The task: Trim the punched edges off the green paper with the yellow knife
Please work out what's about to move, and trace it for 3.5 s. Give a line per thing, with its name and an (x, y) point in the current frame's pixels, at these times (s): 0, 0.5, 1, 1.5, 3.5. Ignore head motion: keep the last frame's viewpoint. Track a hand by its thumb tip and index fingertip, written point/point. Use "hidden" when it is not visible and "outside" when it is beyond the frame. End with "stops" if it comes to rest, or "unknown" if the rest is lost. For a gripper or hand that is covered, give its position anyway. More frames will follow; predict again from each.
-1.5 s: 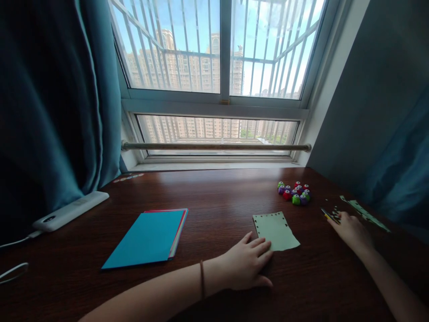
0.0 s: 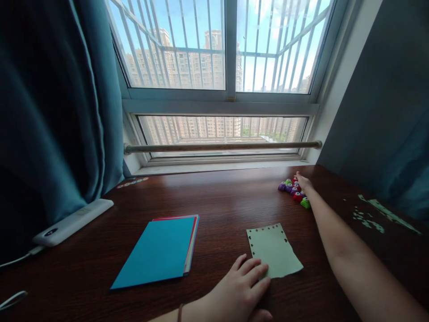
bunch of small colorful paper punches: (294, 191) (261, 188) (250, 186) (238, 184) (239, 184)
left hand: outside/(273, 283) outside/(272, 282) outside/(270, 282) outside/(271, 283) (269, 313)/(270, 283)
right hand: (296, 172)/(294, 178) (263, 171)/(261, 178) unknown

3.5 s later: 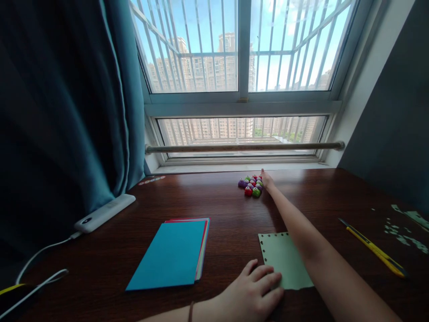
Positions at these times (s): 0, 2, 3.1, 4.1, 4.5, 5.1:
green paper sheet: (284, 259) (284, 259) (284, 259) (286, 272) (287, 271) (289, 267)
yellow utility knife: (374, 249) (369, 248) (271, 243) (269, 244) (271, 243) (290, 241)
bunch of small colorful paper punches: (251, 185) (242, 194) stops
left hand: outside/(283, 292) outside/(287, 285) outside/(282, 278) stops
right hand: (262, 166)/(259, 175) (352, 235)/(359, 237) (272, 244)/(275, 246) (271, 242)/(271, 241) (274, 242)/(274, 242) (293, 240)/(290, 240)

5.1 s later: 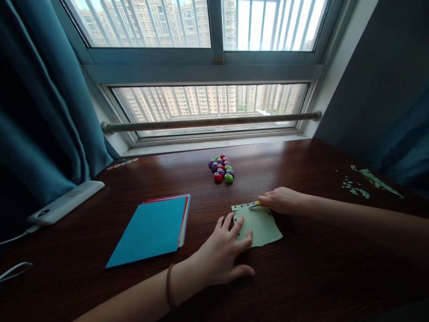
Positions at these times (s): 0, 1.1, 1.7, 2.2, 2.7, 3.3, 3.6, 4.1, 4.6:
green paper sheet: (257, 225) (259, 226) (259, 230) (263, 247) (256, 234) (251, 238) stops
yellow utility knife: (259, 204) (280, 200) (271, 189) (396, 179) (326, 194) (245, 210) (244, 211) (247, 210) (269, 206)
punched green paper strip: hidden (251, 201) (250, 197) (375, 175) hidden hidden hidden hidden hidden
left hand: (257, 276)/(256, 236) (258, 277)/(255, 236) (254, 281)/(255, 236) (257, 290)/(250, 235) (256, 292)/(253, 237) (245, 258)/(249, 243) (244, 259)/(251, 241) stops
right hand: (267, 204)/(265, 204) (290, 201)/(285, 202) (266, 198)/(271, 199) (369, 168)/(387, 179) unknown

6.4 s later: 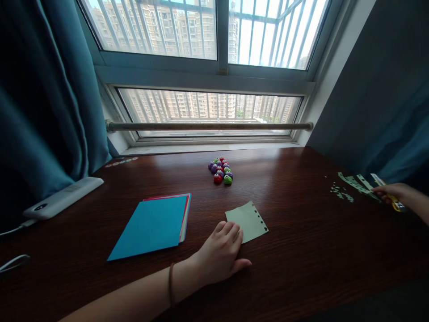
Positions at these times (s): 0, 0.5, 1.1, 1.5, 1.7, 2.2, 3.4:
yellow utility knife: (303, 185) (331, 180) (237, 210) (236, 210) (235, 211) (236, 211) (255, 195)

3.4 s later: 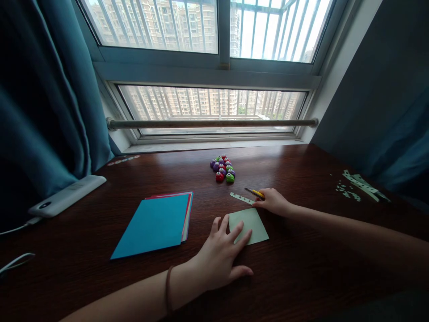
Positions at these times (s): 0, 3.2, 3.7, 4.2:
yellow utility knife: (258, 193) (323, 196) stops
right hand: (254, 203)/(260, 202) (344, 167)/(339, 176) (336, 168)/(339, 178) unknown

